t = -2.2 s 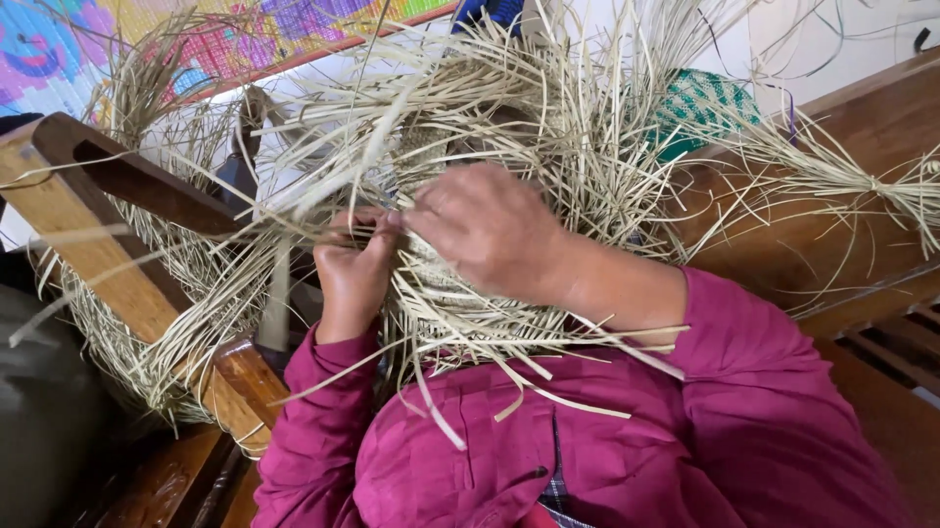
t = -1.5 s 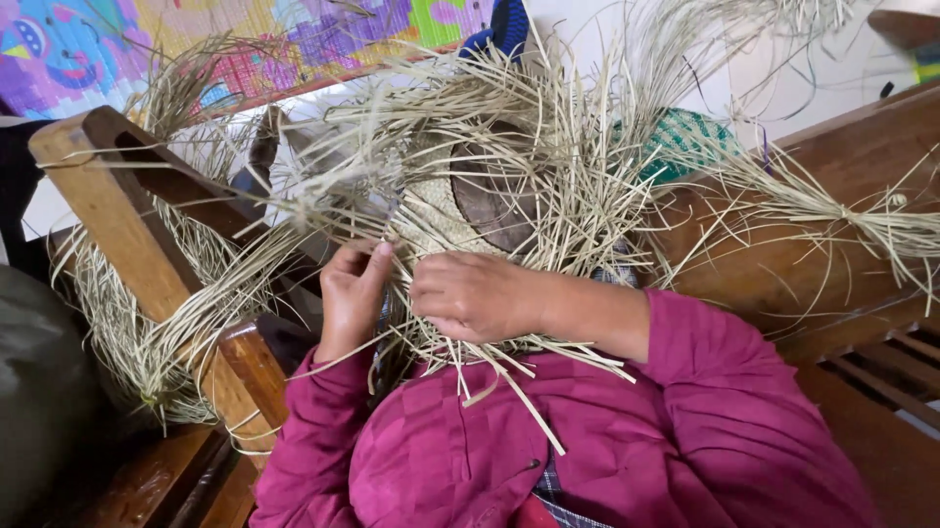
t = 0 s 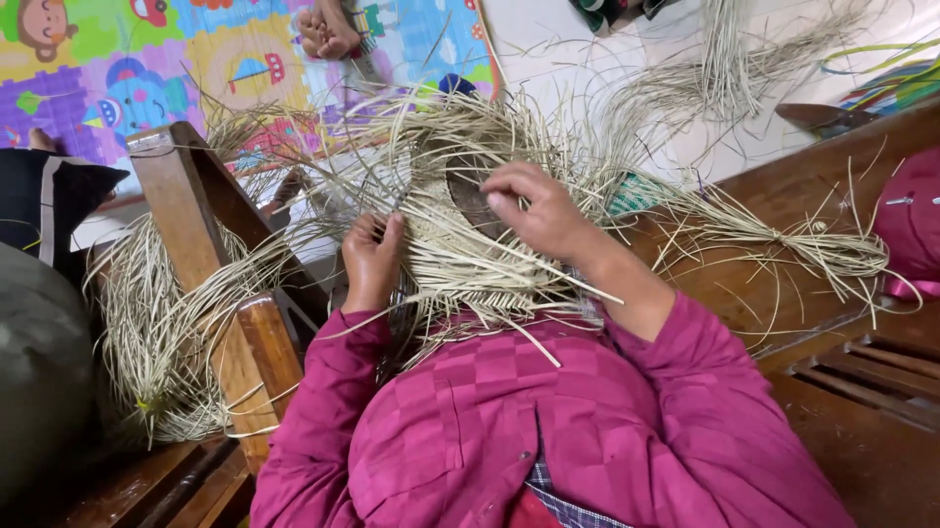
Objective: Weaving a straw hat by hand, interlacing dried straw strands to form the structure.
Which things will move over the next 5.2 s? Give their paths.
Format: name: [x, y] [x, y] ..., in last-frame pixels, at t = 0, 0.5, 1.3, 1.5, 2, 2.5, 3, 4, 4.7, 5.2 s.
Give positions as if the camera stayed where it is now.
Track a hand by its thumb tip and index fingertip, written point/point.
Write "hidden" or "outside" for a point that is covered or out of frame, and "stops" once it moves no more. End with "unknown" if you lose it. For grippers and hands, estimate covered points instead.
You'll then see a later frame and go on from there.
single long straw strand: hidden hidden hidden hidden hidden hidden hidden [694, 244] [701, 217] [774, 198]
left hand: [401, 215]/[399, 234] [392, 216]/[396, 237] [384, 219]/[389, 242] [388, 230]/[390, 246] [381, 224]/[385, 244] [378, 224]/[382, 247] [378, 242]/[327, 240] unknown
right hand: [494, 198]/[485, 191] [447, 254]/[440, 223] [454, 257]/[446, 224] [457, 256]/[448, 220] [488, 241]/[486, 223] [548, 247]/[549, 249] [598, 239]/[596, 238] [687, 253]/[683, 251] [704, 223]/[694, 221] [767, 212]/[765, 198]

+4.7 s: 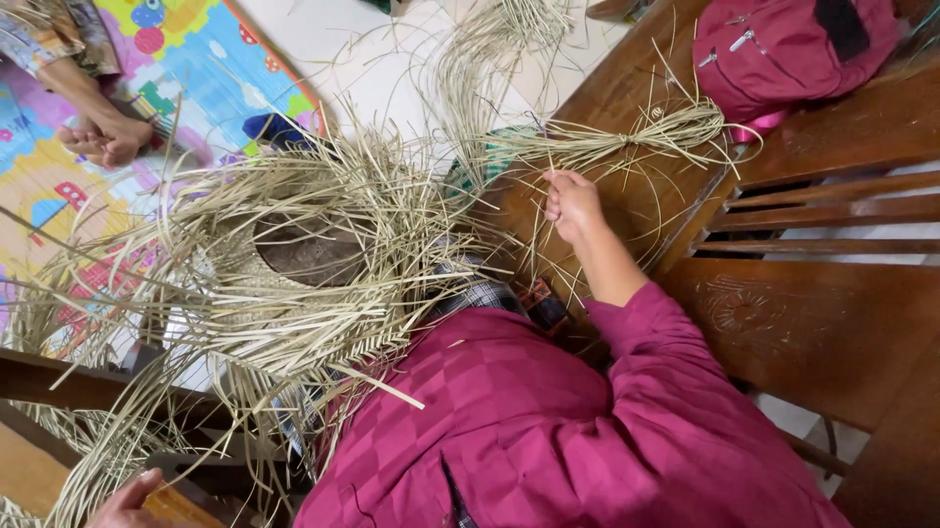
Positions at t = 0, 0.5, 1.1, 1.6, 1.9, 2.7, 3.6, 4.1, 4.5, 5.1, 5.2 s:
single long straw strand: [552, 167] [596, 129] [709, 91] [298, 349] [296, 359] [175, 481] [218, 423] [273, 311] [181, 433] [195, 295] [223, 294]
right hand: [557, 173]/[549, 173] [597, 146]/[590, 132] outside [311, 355]/[326, 341] [310, 351]/[333, 355] [530, 127]/[524, 132] [222, 418]/[208, 412] [367, 235]/[318, 251] [167, 427]/[155, 424] outside [290, 150]/[307, 169]

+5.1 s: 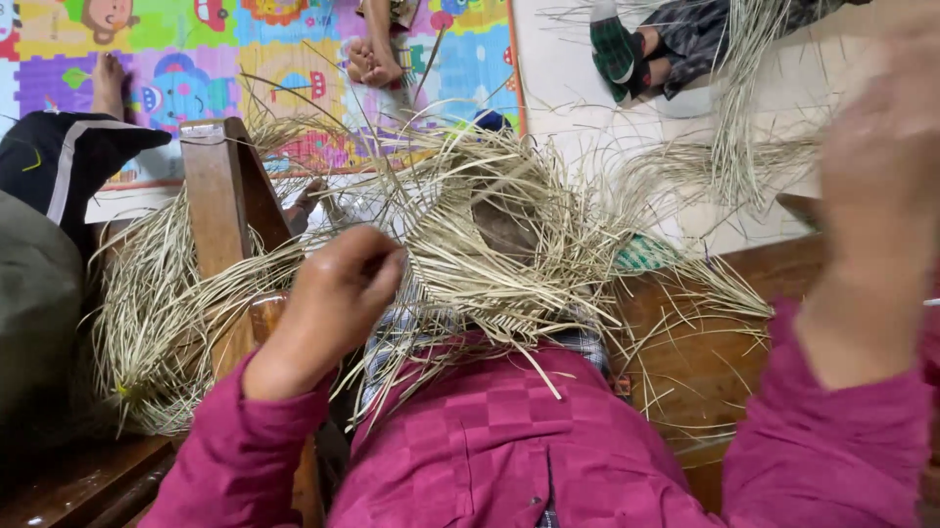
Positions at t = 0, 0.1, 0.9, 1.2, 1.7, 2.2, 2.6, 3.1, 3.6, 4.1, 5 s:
single long straw strand: [492, 205] [500, 217] [397, 250] [398, 238] [395, 266] [393, 270] [401, 250] hidden hidden hidden hidden
left hand: [406, 260]/[402, 257] [451, 253]/[443, 250] [306, 271]/[313, 276] [384, 256]/[383, 265] [377, 283]/[380, 299] [382, 276]/[379, 295] [377, 282]/[379, 297] [441, 218]/[424, 227] [432, 224]/[425, 232] stops
right hand: [813, 97]/[792, 63] [636, 157]/[636, 175] [450, 209]/[455, 214] [439, 220]/[447, 226] [412, 240]/[412, 238] [403, 246]/[409, 245] [428, 219]/[436, 212] [427, 216]/[436, 213] [453, 192]/[463, 199] [518, 115]/[520, 124] [450, 198]/[442, 197]

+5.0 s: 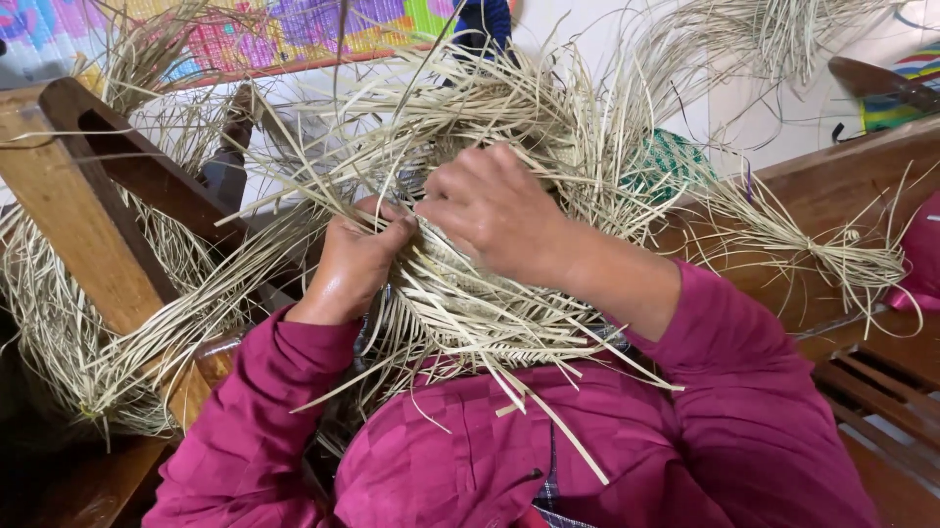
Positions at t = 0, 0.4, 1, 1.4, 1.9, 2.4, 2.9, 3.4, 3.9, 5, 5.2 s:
partly woven straw hat on a wooden mold: [492, 217] [496, 215] [494, 218] [500, 224] [501, 214] [497, 215] [500, 215] [507, 222] [512, 215] [512, 224] [522, 225]
left hand: [416, 219]/[405, 225] [426, 214]/[417, 224] [423, 219]/[419, 230] [421, 213]/[421, 222] [425, 217]/[423, 219] [425, 216]/[426, 220] [425, 218]/[424, 218] [437, 213]/[425, 222] [420, 210]/[419, 215] [425, 203]/[421, 221] [424, 201]/[418, 221]
right hand: [436, 211]/[425, 210] [405, 216]/[406, 195] [444, 253]/[453, 263] [489, 235]/[484, 244] [451, 247]/[467, 242] [452, 238]/[466, 240] [448, 222]/[443, 229] [454, 201]/[449, 198] [466, 193]/[464, 193] [463, 157]/[442, 142] [482, 133]/[465, 126]

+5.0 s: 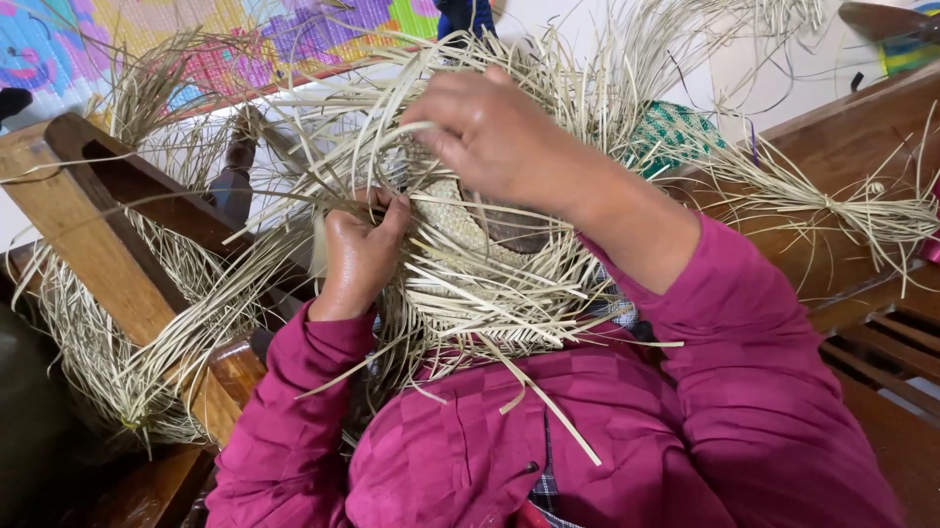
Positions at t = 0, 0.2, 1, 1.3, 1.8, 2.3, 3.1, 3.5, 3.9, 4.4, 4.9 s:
partly woven straw hat on a wooden mold: [488, 208] [493, 207] [490, 203] [478, 210] [475, 204] [482, 206] [476, 205] [469, 203] [455, 204] stops
left hand: [404, 196]/[402, 214] [404, 195]/[400, 215] [402, 194]/[402, 212] [394, 192]/[400, 208] [407, 193]/[405, 205] [404, 210]/[402, 211] [392, 230]/[386, 237] [388, 231]/[388, 228] [388, 235]/[392, 239] [386, 225]/[392, 220] [388, 220]/[391, 218]
right hand: [424, 145]/[403, 132] [424, 117]/[409, 112] [422, 169]/[413, 160] [434, 183]/[435, 173] [433, 217]/[443, 226] [464, 207]/[441, 215] [426, 254]/[439, 242] [424, 235]/[427, 233] [364, 238]/[373, 227] [398, 268]/[412, 257] [397, 267]/[409, 263]

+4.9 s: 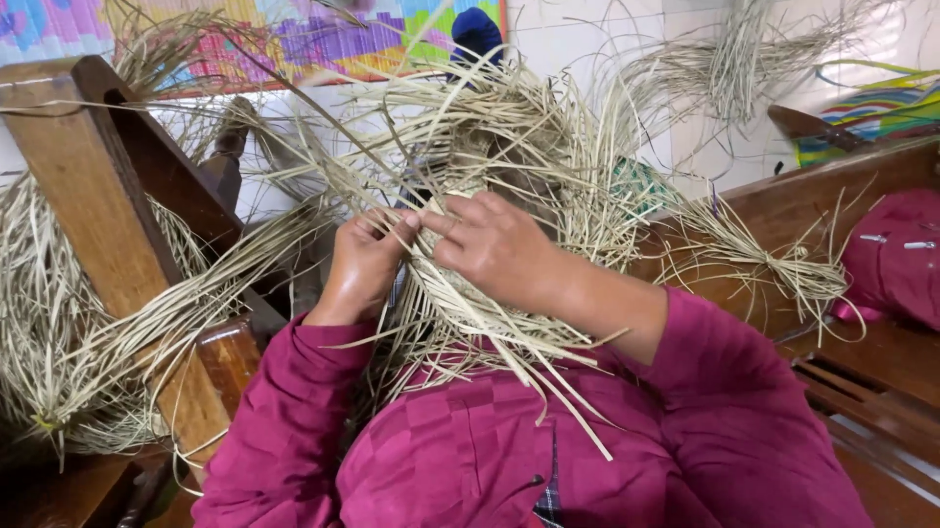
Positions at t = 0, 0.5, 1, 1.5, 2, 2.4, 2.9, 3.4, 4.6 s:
right hand: [436, 254]/[446, 252] [452, 242]/[461, 244] [438, 230]/[438, 233] [437, 230]/[436, 229] [450, 237]/[445, 241] [396, 184]/[387, 178] [432, 235]/[432, 228] [450, 216]/[444, 218] [440, 225]/[456, 217]

